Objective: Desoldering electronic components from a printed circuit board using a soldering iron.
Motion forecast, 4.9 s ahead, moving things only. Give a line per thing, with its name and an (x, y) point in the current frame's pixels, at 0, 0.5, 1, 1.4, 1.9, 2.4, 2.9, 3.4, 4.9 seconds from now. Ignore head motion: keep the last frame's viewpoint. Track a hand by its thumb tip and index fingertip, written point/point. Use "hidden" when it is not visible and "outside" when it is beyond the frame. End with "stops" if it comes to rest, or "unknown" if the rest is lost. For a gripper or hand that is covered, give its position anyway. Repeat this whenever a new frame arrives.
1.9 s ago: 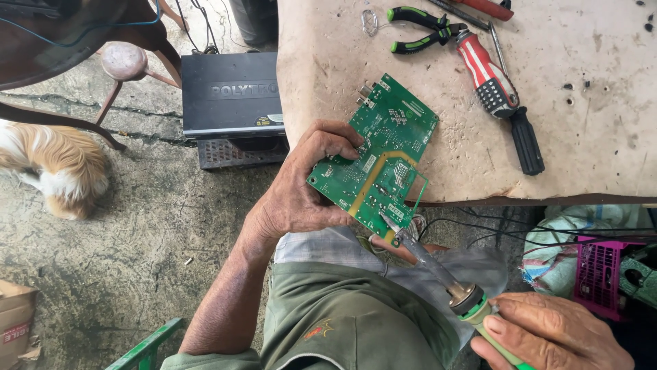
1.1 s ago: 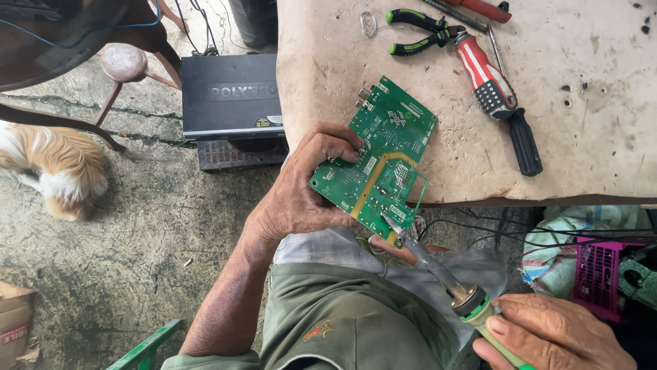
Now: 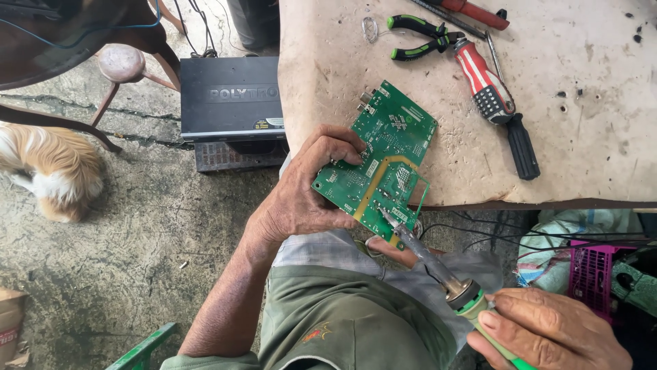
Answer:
green circuit board: (380, 163) (380, 163) (379, 163) (379, 163) (379, 164) (381, 163) (381, 164) (381, 163) (428, 136)
green-handled soldering iron: (464, 296) (461, 297) (467, 298) (464, 298) (472, 298) (479, 289) (491, 292) (479, 288) (521, 157)
left hand: (367, 226)/(356, 163) (367, 226)/(357, 161) (366, 227)/(356, 162) (366, 228)/(356, 163) (365, 228)/(357, 162) (367, 229)/(356, 161) (367, 225)/(358, 162) (372, 216)/(359, 160) (444, 176)/(406, 101)
right hand: (470, 346)/(484, 319) (484, 353)/(471, 335) (494, 353)/(476, 336) (492, 353)/(471, 337) (484, 348)/(488, 328) (497, 334)/(504, 313) (505, 344)/(519, 319) (496, 338)/(506, 313) (479, 188)/(522, 189)

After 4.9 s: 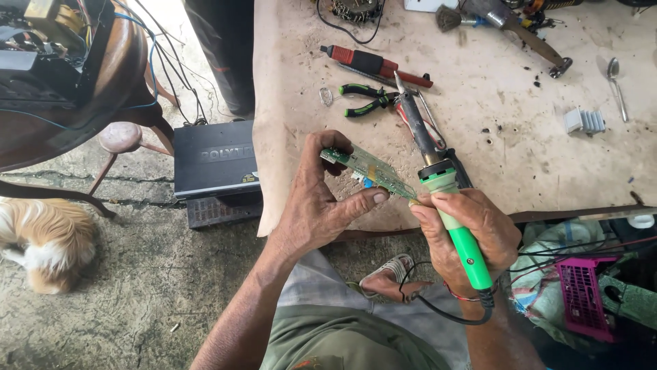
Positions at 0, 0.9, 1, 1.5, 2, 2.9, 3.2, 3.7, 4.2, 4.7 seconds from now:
green circuit board: (370, 171) (363, 176) (359, 181) (338, 203) (338, 202) (336, 156) (343, 165) (349, 163) (361, 169) (364, 165)
green-handled soldering iron: (439, 180) (426, 187) (417, 193) (385, 238) (383, 244) (406, 291) (387, 282) (383, 278) (383, 275) (380, 272)
left hand: (382, 199)/(350, 147) (358, 189)/(375, 203) (354, 194)/(371, 209) (324, 248)/(338, 249) (322, 255)/(329, 255) (313, 217)/(314, 194) (320, 214)/(325, 191) (317, 213)/(322, 186) (324, 209)/(329, 198) (326, 206)/(330, 196)
right hand: (417, 207)/(441, 204) (406, 218)/(425, 207) (399, 224)/(415, 216) (359, 270)/(382, 268) (363, 271)/(378, 276) (406, 327)/(413, 307) (390, 308)/(400, 291) (379, 303)/(388, 286) (384, 299)/(394, 283) (382, 296)/(392, 281)

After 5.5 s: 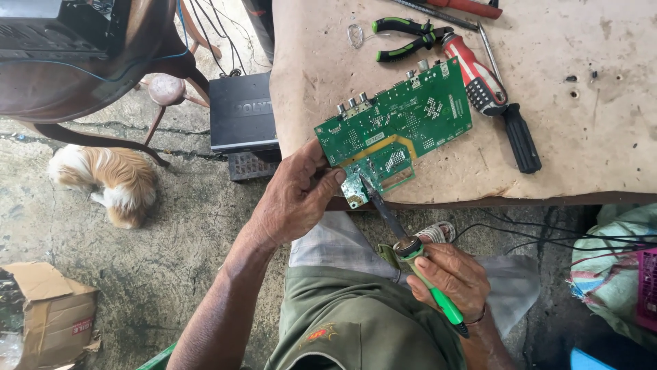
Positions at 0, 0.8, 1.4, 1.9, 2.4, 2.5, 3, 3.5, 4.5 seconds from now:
green-handled soldering iron: (409, 250) (405, 248) (412, 251) (408, 251) (421, 241) (425, 238) (421, 243) stops
right hand: (407, 274)/(416, 263) (405, 269)/(402, 265) (412, 275)/(408, 271) (407, 273)/(406, 266) (431, 277)/(440, 251) (437, 273)/(445, 242) (427, 278)/(438, 257) (424, 276)/(437, 255) (422, 274)/(433, 254)

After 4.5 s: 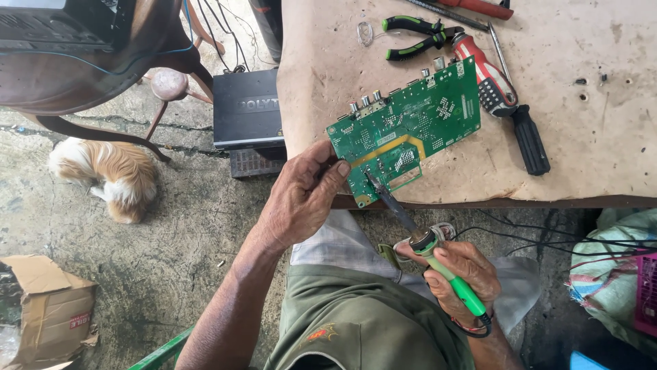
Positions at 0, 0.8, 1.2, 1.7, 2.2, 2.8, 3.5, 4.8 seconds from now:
green circuit board: (404, 127) (405, 126) (405, 127) (412, 134) (410, 131) (421, 110) (404, 112) (404, 112)
green-handled soldering iron: (424, 243) (418, 251) (421, 250) (427, 253) (437, 255) (501, 266) (522, 286) outside
left hand: (348, 169)/(360, 150) (348, 166)/(361, 155) (357, 171)/(363, 146) (356, 164)/(368, 152) (357, 166)/(368, 149) (362, 98)/(350, 79) (371, 183)/(366, 185) (379, 169)/(347, 99)
right hand: (427, 274)/(439, 255) (413, 278)/(419, 266) (416, 278)/(424, 265) (418, 283)/(430, 269) (432, 284)/(448, 272) (522, 280)/(491, 254) (515, 311)/(494, 289) outside

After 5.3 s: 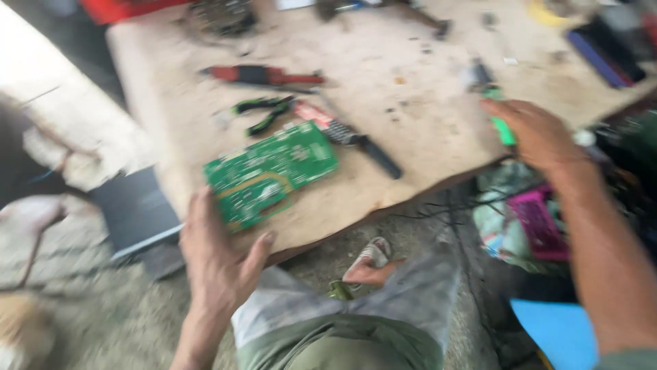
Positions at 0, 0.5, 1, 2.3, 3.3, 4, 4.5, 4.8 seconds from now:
green circuit board: (271, 174) (280, 177) (271, 185) (276, 117) (275, 119) (278, 127) (285, 131) (294, 135)
left hand: (267, 237)/(214, 187) (270, 247)/(215, 160) (260, 254)/(214, 165) (194, 169)/(284, 174) (184, 178)/(280, 181) (188, 172)/(284, 176) (191, 171)/(288, 182) (198, 170)/(292, 187)
right hand: (512, 137)/(486, 105) (499, 265)/(493, 251) (425, 324)/(427, 301) (421, 281)/(422, 264) (420, 274)/(419, 263) stops

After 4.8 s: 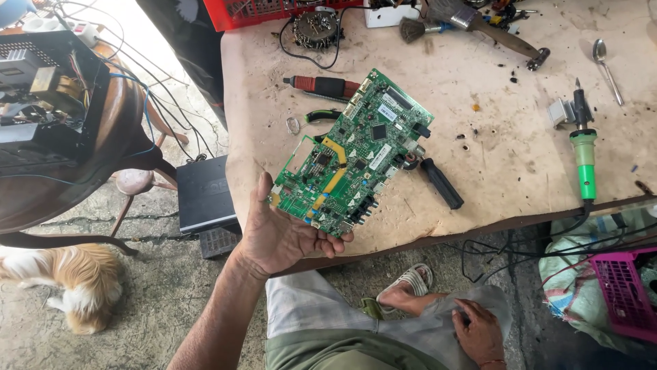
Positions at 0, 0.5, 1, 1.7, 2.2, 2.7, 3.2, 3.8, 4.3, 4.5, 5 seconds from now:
green circuit board: (352, 153) (357, 158) (355, 158) (350, 148) (328, 136) (315, 138) (321, 141) (338, 134) (340, 136) (338, 138) (313, 117)
left hand: (259, 174)/(341, 203) (263, 178)/(343, 208) (268, 180)/(342, 200) (268, 181)/(341, 194) (268, 187)/(331, 184) (258, 187)/(325, 181) (254, 175)/(335, 190) (255, 177)/(336, 192) (259, 180)/(338, 193) (258, 180)/(336, 193) (266, 193)/(308, 177)

